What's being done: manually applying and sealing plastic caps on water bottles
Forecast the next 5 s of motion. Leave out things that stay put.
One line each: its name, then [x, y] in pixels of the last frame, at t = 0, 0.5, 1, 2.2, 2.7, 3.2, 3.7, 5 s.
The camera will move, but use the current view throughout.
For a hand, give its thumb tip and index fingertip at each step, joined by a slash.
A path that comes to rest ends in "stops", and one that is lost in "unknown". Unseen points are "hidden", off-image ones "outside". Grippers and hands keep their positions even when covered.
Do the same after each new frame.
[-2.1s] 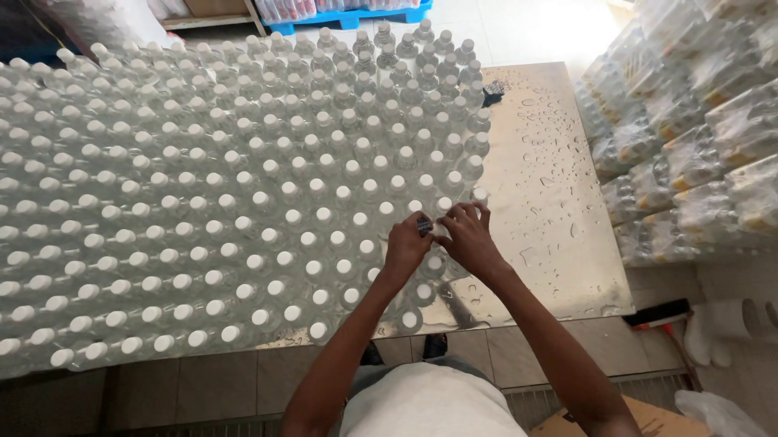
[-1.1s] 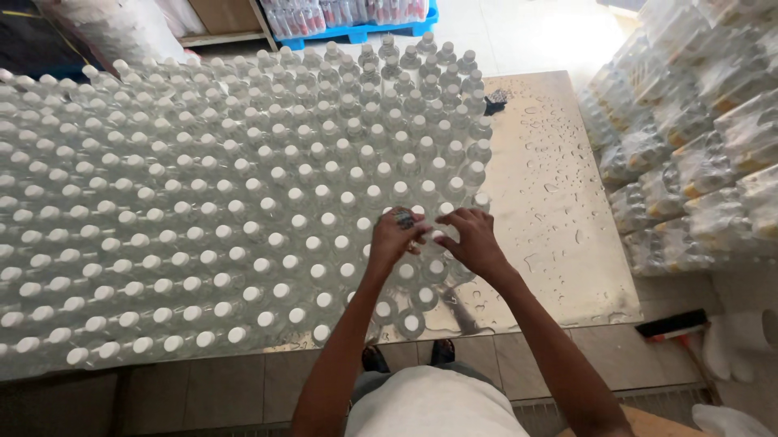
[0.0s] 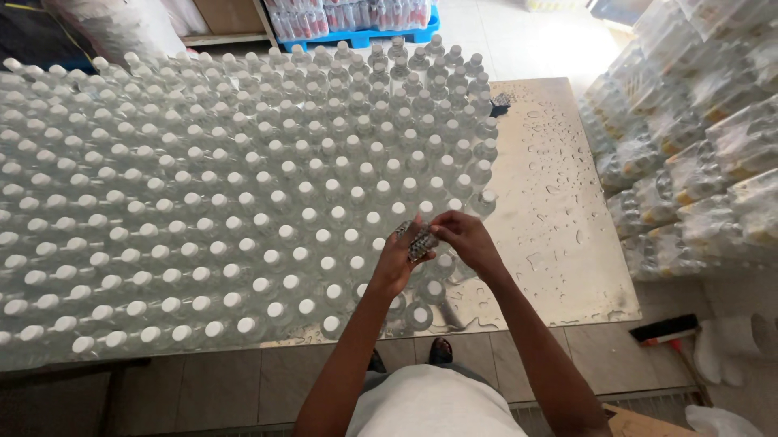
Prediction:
bundle of printed plastic cap seals: [418, 240] [402, 249] [406, 256] [445, 194] [463, 156] [454, 162] [445, 165] [451, 170]
clear plastic cap seal: [429, 231] [426, 225] [434, 246] [490, 168] [483, 161] [477, 161] [463, 162] [465, 174]
left hand: [417, 218]/[425, 228] [406, 227]/[413, 228] [429, 254]/[428, 254] [470, 198]/[460, 194] [488, 160]/[479, 157] [475, 166]/[469, 164] [465, 167]/[461, 164] [460, 178]/[459, 176]
right hand: [429, 228]/[429, 222] [431, 226]/[435, 214] [438, 248]/[440, 243] [488, 170]/[485, 162] [487, 164]/[488, 156] [479, 169]/[477, 156] [468, 167]/[464, 157] [469, 176]/[469, 177]

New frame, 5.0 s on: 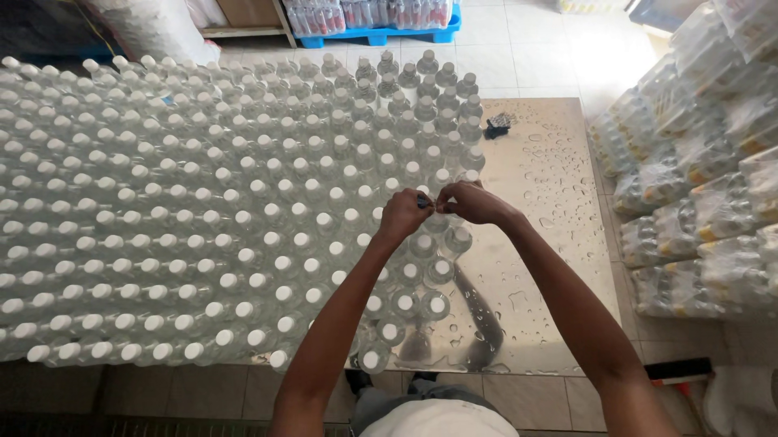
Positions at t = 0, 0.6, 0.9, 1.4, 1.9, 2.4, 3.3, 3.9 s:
bundle of printed plastic cap seals: [423, 200] [425, 206] [421, 202] [424, 208] [425, 212] [428, 216] [433, 216] [372, 217]
left hand: [431, 210]/[432, 206] [431, 213]/[430, 209] [432, 213]/[435, 207] [433, 218]/[433, 215] [433, 220]/[426, 225] [433, 224]/[424, 227] [438, 222]/[425, 225] [394, 224]/[394, 215]
right hand: [438, 210]/[440, 210] [437, 215]/[439, 215] [439, 211]/[439, 213] [438, 219]/[435, 216] [437, 221]/[431, 203] [437, 228]/[430, 208] [439, 232]/[433, 211] [442, 223]/[432, 214]

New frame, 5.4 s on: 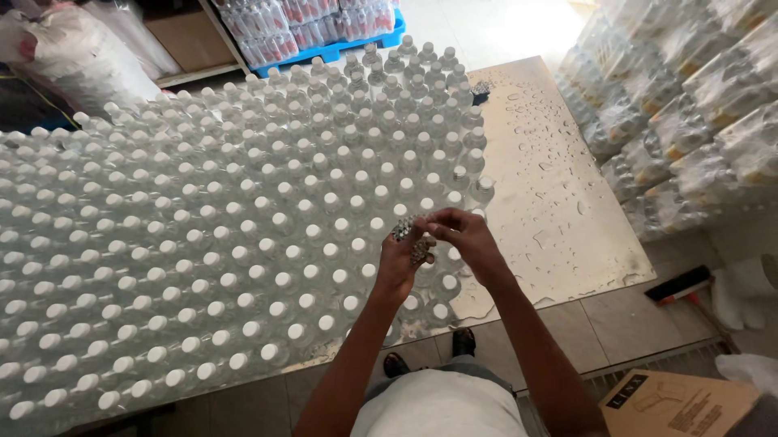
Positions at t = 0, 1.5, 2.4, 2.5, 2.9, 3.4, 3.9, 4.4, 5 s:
bundle of printed plastic cap seals: [412, 239] [469, 200] [468, 212] [466, 211] [463, 209] [468, 205] [452, 200] [440, 210] [437, 213]
clear plastic cap seal: [422, 225] [500, 190] [494, 211] [494, 210] [494, 207] [500, 203] [503, 149] [478, 148] [477, 153]
left hand: [421, 218]/[426, 227] [492, 199]/[487, 195] [493, 210]/[489, 204] [493, 210]/[487, 204] [494, 205]/[487, 202] [496, 204]/[491, 198] [479, 194]/[474, 192] [466, 202]/[460, 201] [464, 206]/[458, 204]
right hand: [427, 227]/[426, 217] [508, 189]/[505, 187] [497, 216]/[491, 212] [499, 210]/[493, 206] [499, 207]/[495, 209] [506, 199]/[502, 205] [504, 148]/[505, 149] [479, 145]/[481, 146] [472, 155]/[473, 149]

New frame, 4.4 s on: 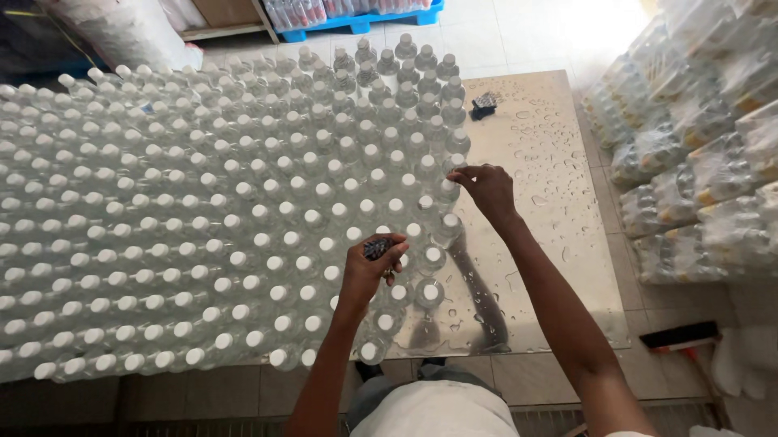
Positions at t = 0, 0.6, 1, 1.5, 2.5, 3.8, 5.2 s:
bundle of printed plastic cap seals: [377, 249] [374, 251] [372, 253] [364, 256] [362, 257] [358, 256] [379, 269]
left hand: [404, 246]/[403, 241] [402, 250]/[401, 243] [399, 253]/[399, 246] [392, 255]/[391, 247] [389, 256]/[389, 249] [384, 256]/[385, 250] [368, 240]/[385, 252]
right hand: [450, 175]/[454, 174] [441, 184]/[446, 176] [444, 190]/[451, 174] [443, 184]/[449, 175] [439, 195]/[447, 178] [437, 192]/[444, 173] [394, 251]/[398, 247]

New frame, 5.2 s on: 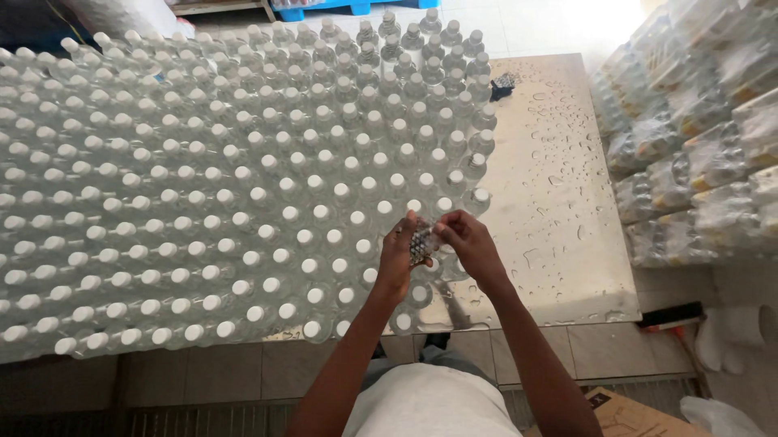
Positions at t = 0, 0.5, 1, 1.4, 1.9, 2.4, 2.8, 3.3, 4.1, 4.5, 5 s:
bundle of printed plastic cap seals: [419, 243] [426, 233] [453, 220] [471, 177] [461, 132] [473, 121] [474, 122] [471, 125] [476, 134] [476, 135] [466, 113]
clear plastic cap seal: [433, 233] [465, 210] [482, 217] [495, 170] [483, 128] [487, 122] [489, 123] [490, 131] stops
left hand: [410, 214]/[424, 227] [445, 226]/[444, 223] [481, 224]/[475, 222] [493, 180]/[490, 173] [478, 135]/[472, 126] [486, 126]/[482, 125] [489, 128]/[469, 130] [485, 130]/[469, 134] [490, 148]/[472, 154] [488, 147]/[470, 153] [488, 117]/[478, 116]
right hand: [435, 226]/[437, 223] [468, 217]/[473, 200] [484, 218]/[501, 181] [502, 173]/[498, 167] [487, 125]/[495, 122] [492, 123]/[494, 122] [494, 124]/[493, 122] [494, 138]/[495, 123] [482, 149]/[490, 130] [484, 151]/[489, 134] [489, 154]/[500, 123]

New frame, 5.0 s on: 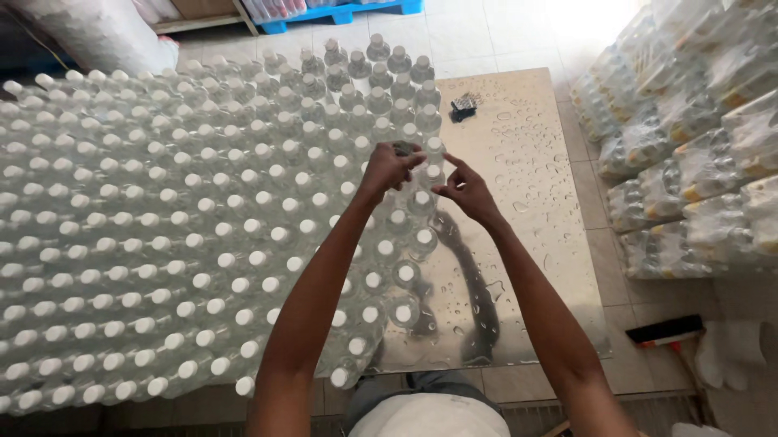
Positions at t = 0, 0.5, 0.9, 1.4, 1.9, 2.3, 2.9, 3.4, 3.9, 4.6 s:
bundle of printed plastic cap seals: [404, 149] [362, 234] [334, 256] [305, 262] [315, 233] [316, 224] [325, 220] [331, 218] [336, 213] [347, 215]
clear plastic cap seal: hidden hidden [349, 244] [340, 246] [347, 221] [341, 223] [355, 212] stops
left hand: [425, 154]/[419, 151] [362, 200]/[374, 218] [334, 230]/[348, 238] [324, 246]/[331, 248] [341, 225]/[338, 222] [340, 212]/[338, 209] [349, 215]/[349, 208] [352, 220]/[353, 211] [355, 220]/[357, 210] [356, 227]/[360, 214]
right hand: [433, 190]/[444, 156] [368, 233]/[373, 221] [354, 244]/[359, 234] [343, 247]/[352, 240] [349, 224]/[353, 212] [343, 231]/[346, 223] [355, 208]/[361, 218] [347, 210]/[363, 223] [345, 211]/[360, 221] [363, 235]/[357, 213]

